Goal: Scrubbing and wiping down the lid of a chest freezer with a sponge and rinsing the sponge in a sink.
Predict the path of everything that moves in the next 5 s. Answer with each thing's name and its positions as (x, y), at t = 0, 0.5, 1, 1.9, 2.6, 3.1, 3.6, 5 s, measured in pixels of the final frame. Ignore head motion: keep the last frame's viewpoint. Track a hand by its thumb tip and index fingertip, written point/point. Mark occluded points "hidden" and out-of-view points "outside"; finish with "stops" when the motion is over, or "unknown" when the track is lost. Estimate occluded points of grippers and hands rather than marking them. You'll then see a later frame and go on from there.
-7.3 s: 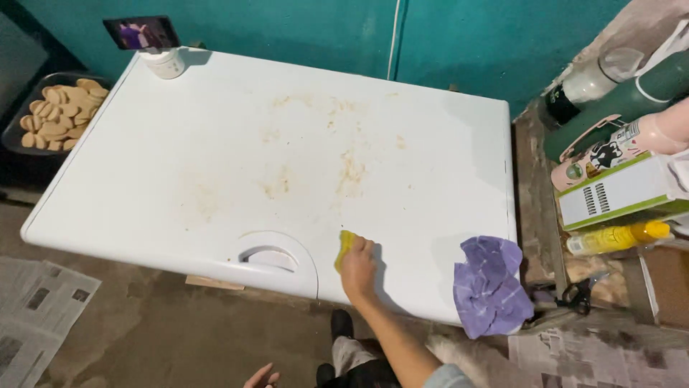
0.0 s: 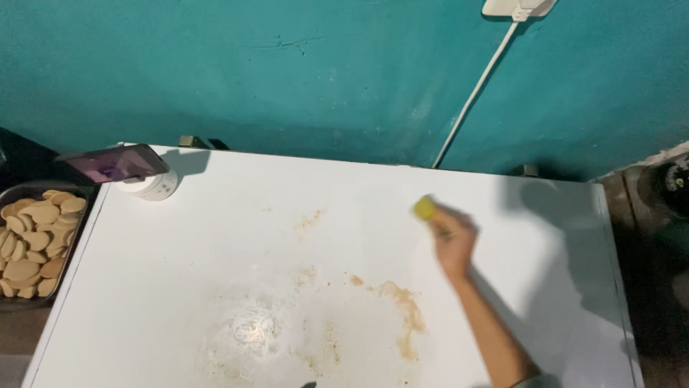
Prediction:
yellow and green sponge: (426, 209) (386, 267) (497, 237) (423, 321) (414, 330) (422, 307) (485, 321) (431, 385)
right hand: (432, 223)/(431, 213) (410, 271)/(408, 262) (502, 257)/(503, 243) (430, 338)/(429, 323) (420, 342)/(426, 331) (413, 316)/(424, 315) (475, 325)/(483, 317) outside/(436, 381)

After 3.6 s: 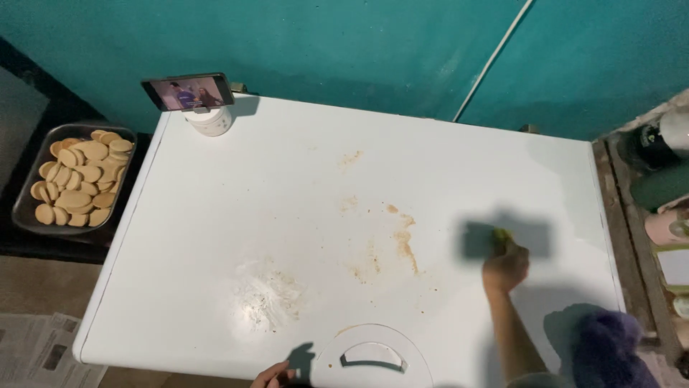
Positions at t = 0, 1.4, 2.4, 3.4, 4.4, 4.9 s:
yellow and green sponge: (502, 238) (458, 287) (432, 291) (337, 279) (367, 223) (345, 207)
left hand: (276, 367)/(286, 354) (270, 363)/(281, 354) (266, 346)/(277, 340) (257, 347)/(270, 343) (278, 342)/(288, 335) (274, 321)/(282, 317)
right hand: (494, 241)/(500, 236) (449, 292)/(461, 285) (429, 300)/(441, 297) (348, 282)/(358, 274) (373, 230)/(380, 225) (352, 216)/(353, 208)

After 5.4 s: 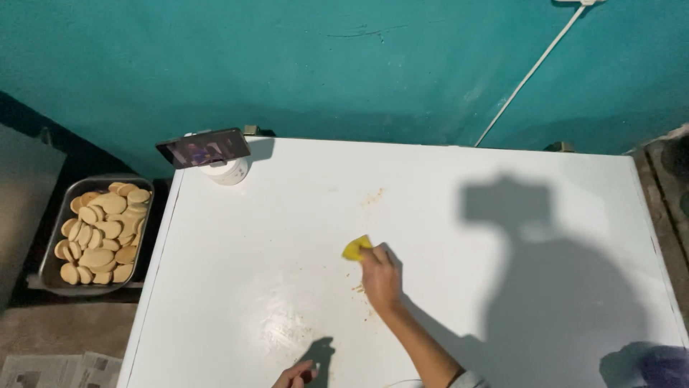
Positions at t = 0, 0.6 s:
yellow and green sponge: (357, 249) (352, 235)
right hand: (371, 258)/(369, 251) (355, 246)/(357, 239)

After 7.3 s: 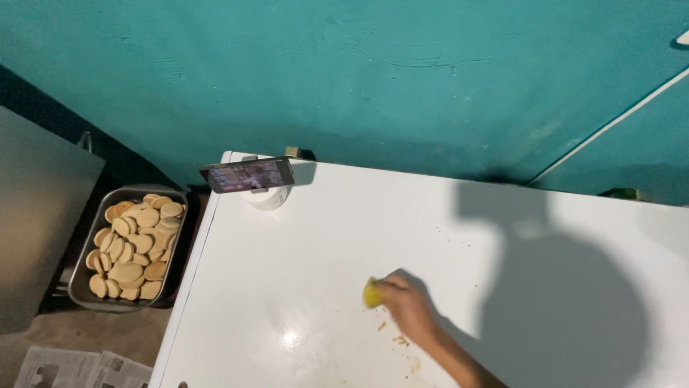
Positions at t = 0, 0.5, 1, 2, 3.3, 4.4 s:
yellow and green sponge: (372, 292) (401, 270) (350, 293) (506, 264) (333, 305) (313, 239)
right hand: (387, 286)/(382, 283) (418, 264)/(413, 256) (372, 297)/(358, 286) (503, 269)/(505, 261) (348, 316)/(338, 308) (320, 247)/(310, 240)

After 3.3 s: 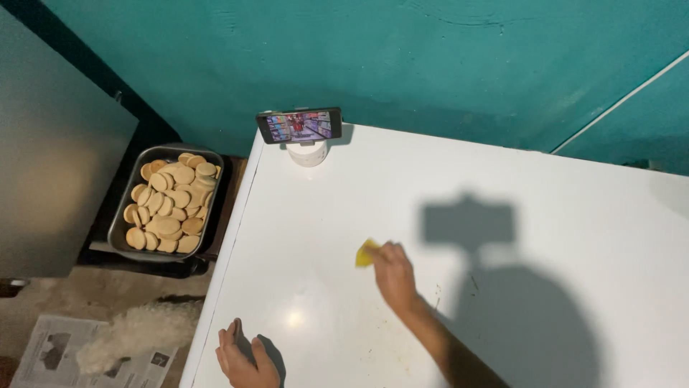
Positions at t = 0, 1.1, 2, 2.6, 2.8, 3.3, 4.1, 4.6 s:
yellow and green sponge: (367, 253) (350, 193) (354, 305) (404, 336) (465, 259) (455, 265) (492, 323) (463, 351)
left hand: (252, 337)/(232, 326) (253, 336)/(235, 325) (251, 334)/(228, 324) (246, 340)/(226, 328) (249, 343)/(229, 330) (253, 346)/(233, 331) (255, 348)/(236, 333) (252, 352)/(233, 338)
right hand: (381, 263)/(372, 256) (355, 201)/(348, 194) (370, 289)/(356, 288) (418, 324)/(402, 320) (471, 269)/(460, 259) (463, 265)/(456, 264) (480, 332)/(481, 325) (477, 351)/(478, 341)

